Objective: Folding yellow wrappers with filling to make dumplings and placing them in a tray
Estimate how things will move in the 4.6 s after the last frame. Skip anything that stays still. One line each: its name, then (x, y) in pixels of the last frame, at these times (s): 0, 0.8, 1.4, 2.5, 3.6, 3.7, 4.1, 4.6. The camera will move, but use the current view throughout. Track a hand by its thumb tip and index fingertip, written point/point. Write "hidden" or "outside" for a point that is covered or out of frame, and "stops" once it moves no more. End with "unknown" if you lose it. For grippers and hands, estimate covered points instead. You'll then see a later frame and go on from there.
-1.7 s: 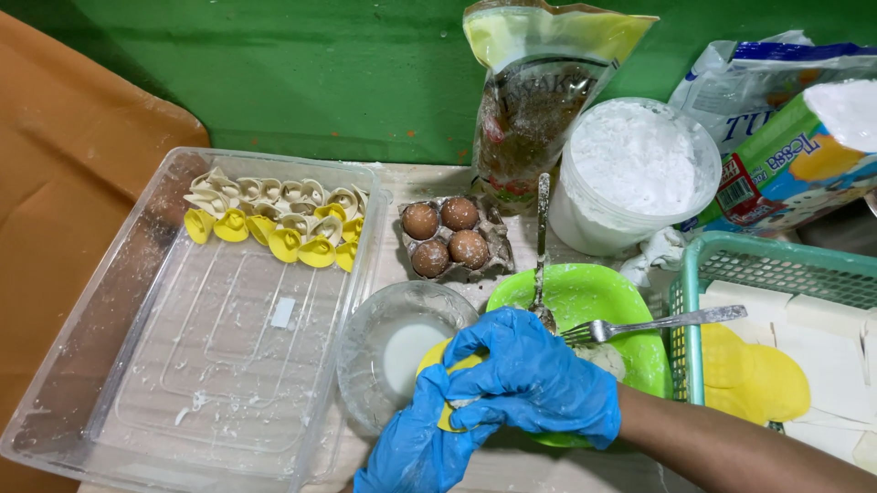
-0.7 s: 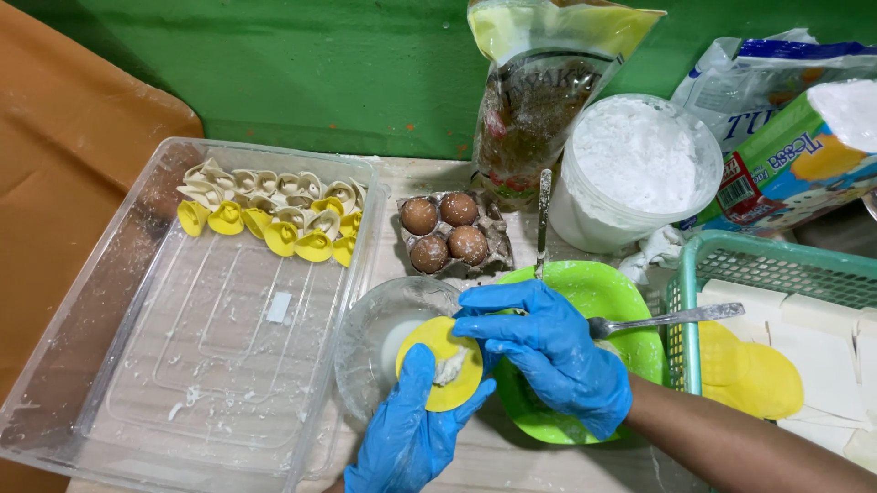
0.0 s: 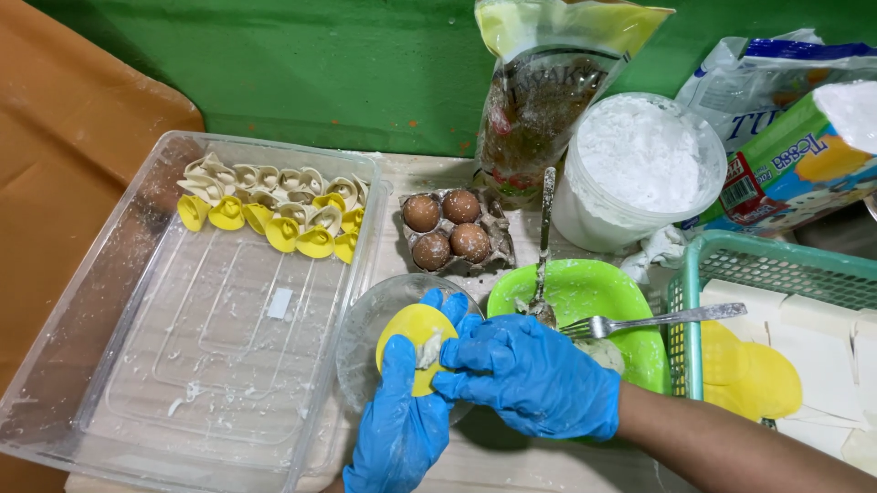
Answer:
yellow dumpling wrapper with filling: (417, 349) (395, 345) (420, 349) (441, 357) (439, 363) (442, 365) (446, 366) (437, 360)
left hand: (394, 338)/(440, 302) (375, 344)/(393, 293) (392, 343)/(436, 300) (422, 347)/(442, 303) (410, 342)/(434, 298) (412, 345)/(438, 299) (420, 349)/(442, 306) (418, 343)/(443, 298)
right hand: (479, 392)/(435, 386) (509, 363)/(468, 337) (455, 404)/(420, 392) (475, 355)/(470, 354) (452, 385)/(435, 346) (453, 388)/(438, 353) (456, 396)/(427, 367) (452, 379)/(432, 376)

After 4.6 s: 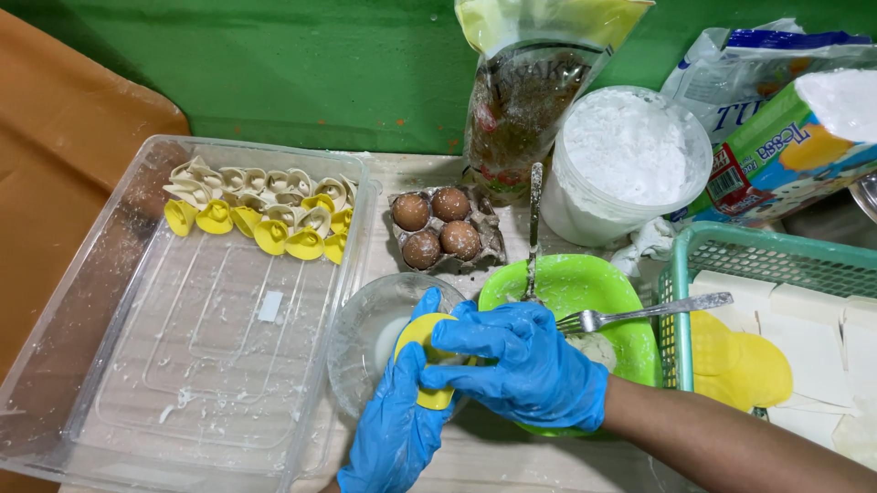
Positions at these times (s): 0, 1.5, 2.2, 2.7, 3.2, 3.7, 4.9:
yellow dumpling wrapper with filling: (429, 360) (435, 364) (433, 365) (441, 374) (445, 358) (448, 369) (437, 369)
left hand: (409, 344)/(435, 298) (455, 372)/(452, 333) (446, 364)/(441, 341) (447, 376)/(437, 361) (446, 372)/(440, 344) (461, 378)/(445, 332) (466, 378)/(450, 336)
right hand: (444, 378)/(424, 376) (454, 381)/(475, 348) (463, 366)/(448, 335) (464, 377)/(440, 350) (465, 354)/(453, 331) (467, 363)/(456, 342) (457, 383)/(437, 351)

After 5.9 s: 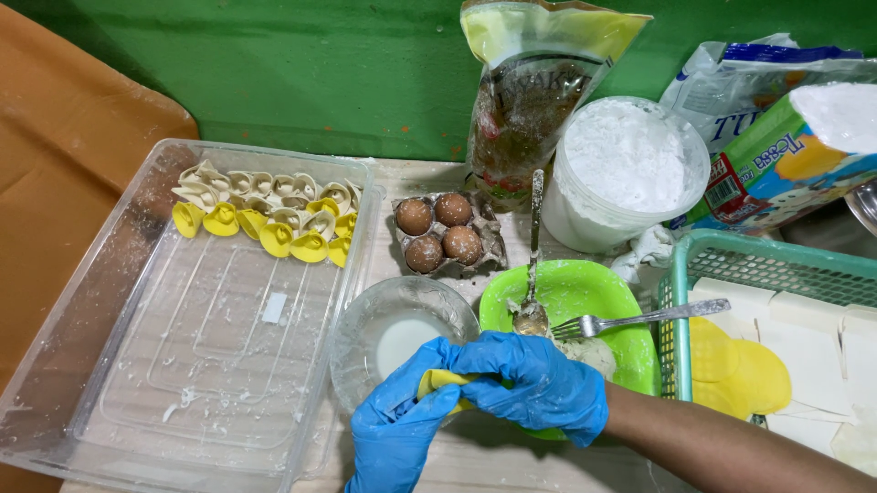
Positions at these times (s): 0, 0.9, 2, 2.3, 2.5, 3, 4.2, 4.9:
yellow dumpling wrapper with filling: (441, 386) (432, 386) (402, 357) (404, 351) (413, 356) (436, 372) (448, 387) (452, 392)
left hand: (456, 388)/(455, 355) (420, 374)/(403, 342) (393, 337)/(409, 307) (397, 336)/(400, 295) (410, 341)/(414, 303) (441, 358)/(440, 326) (453, 379)/(448, 340) (453, 386)/(455, 352)
right hand: (467, 387)/(450, 367) (462, 383)/(443, 360) (464, 343)/(439, 331) (452, 347)/(448, 288) (482, 330)/(455, 310) (454, 357)/(430, 347) (469, 393)/(446, 377) (463, 363)/(433, 359)

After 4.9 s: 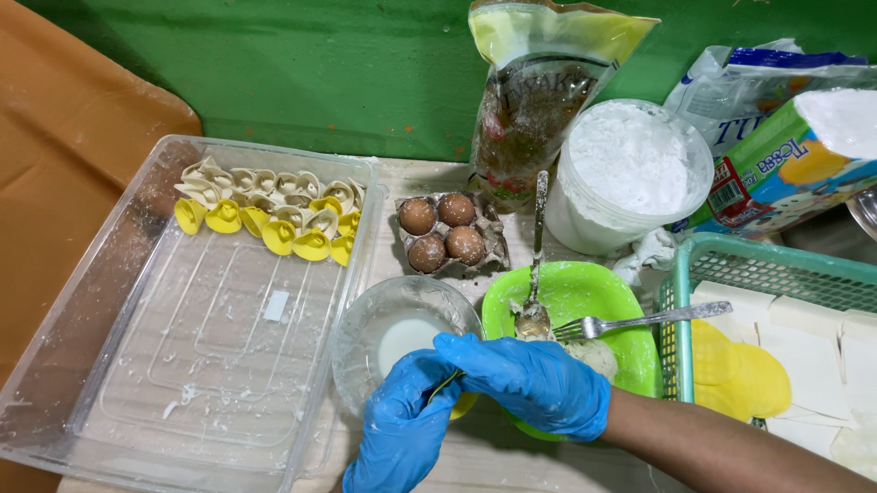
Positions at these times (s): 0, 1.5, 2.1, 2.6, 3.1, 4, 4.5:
yellow dumpling wrapper with filling: (454, 392) (439, 390) (443, 381) (449, 367) (234, 248) (247, 231) (247, 233)
left hand: (454, 386)/(457, 352) (461, 388)/(451, 347) (462, 383)/(446, 323) (334, 463)/(280, 328) (242, 299)/(230, 266) (258, 240)/(257, 244) (253, 250)/(247, 250)
right hand: (465, 363)/(435, 359) (462, 384)/(444, 355) (469, 367)/(465, 367) (472, 354)/(466, 345) (246, 240)/(263, 237) (249, 214)/(263, 213) (313, 227)/(305, 213)

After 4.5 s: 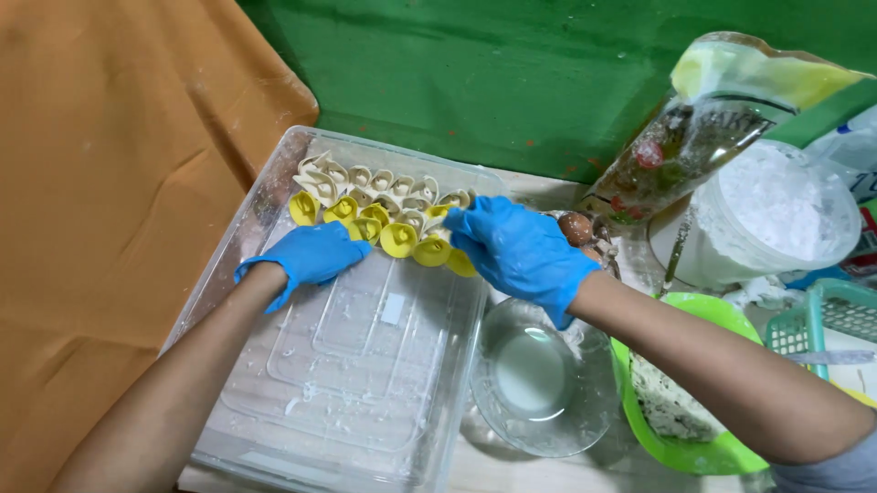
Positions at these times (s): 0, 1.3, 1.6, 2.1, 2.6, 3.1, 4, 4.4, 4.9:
round yellow wrapper: hidden (832, 398) (812, 387) (810, 380) (864, 384) (685, 401) (611, 389) (612, 409) (636, 421)
metal fork: (830, 357) (830, 357) (830, 357) (830, 357) (830, 357) (830, 357) (830, 357) (830, 357) (774, 375)
green bowl of filling: (689, 385) (689, 385) (689, 385) (689, 385) (689, 385) (689, 385) (720, 387) (777, 406) (858, 409)
left hand: (373, 251)/(352, 249) (562, 374)/(570, 382) (589, 403)/(599, 395) (688, 458)/(697, 425) (681, 462)/(650, 381) (699, 449)/(644, 362) (623, 426)/(598, 381) (627, 423)/(592, 382) (641, 432)/(624, 389)
right hand: (458, 239)/(449, 223) (850, 377)/(849, 369) (800, 393)/(808, 358) (812, 368)/(810, 362) outside (714, 381)/(699, 368) (700, 451)/(696, 456) outside/(661, 455) (709, 379)/(690, 353)

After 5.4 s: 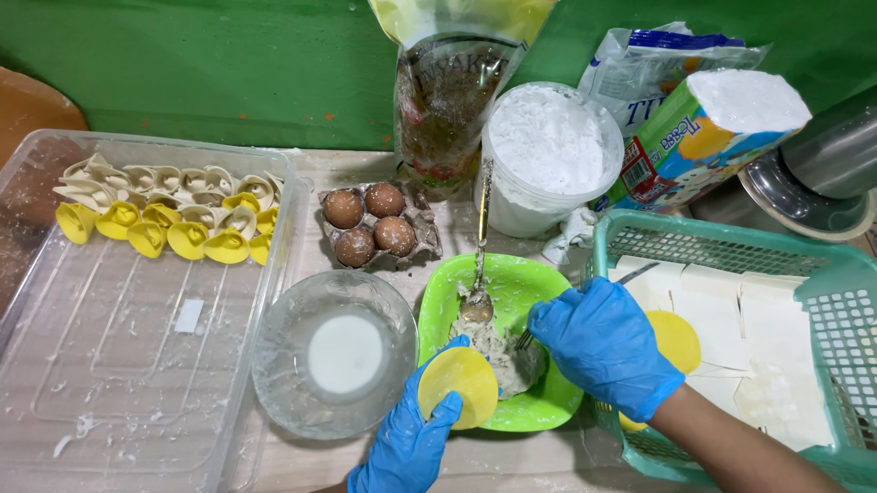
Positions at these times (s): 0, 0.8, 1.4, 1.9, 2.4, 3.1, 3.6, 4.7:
metal fork: (589, 297) (600, 301) (591, 303) (584, 306) (580, 310) (579, 312) (576, 310) (587, 312)
left hand: (455, 395)/(451, 347) (455, 392)/(450, 346) (460, 392)/(461, 344) (462, 395)/(465, 347) (465, 396)/(466, 349) (463, 397)/(467, 349) (463, 395)/(468, 348) (461, 403)/(468, 355)
right hand: (576, 307)/(565, 328) (542, 274)/(564, 317) (545, 276)/(561, 315) (550, 283)/(559, 305) (561, 299)/(549, 309) (553, 295)/(540, 298) (540, 291)/(541, 297) (540, 290)/(557, 310)

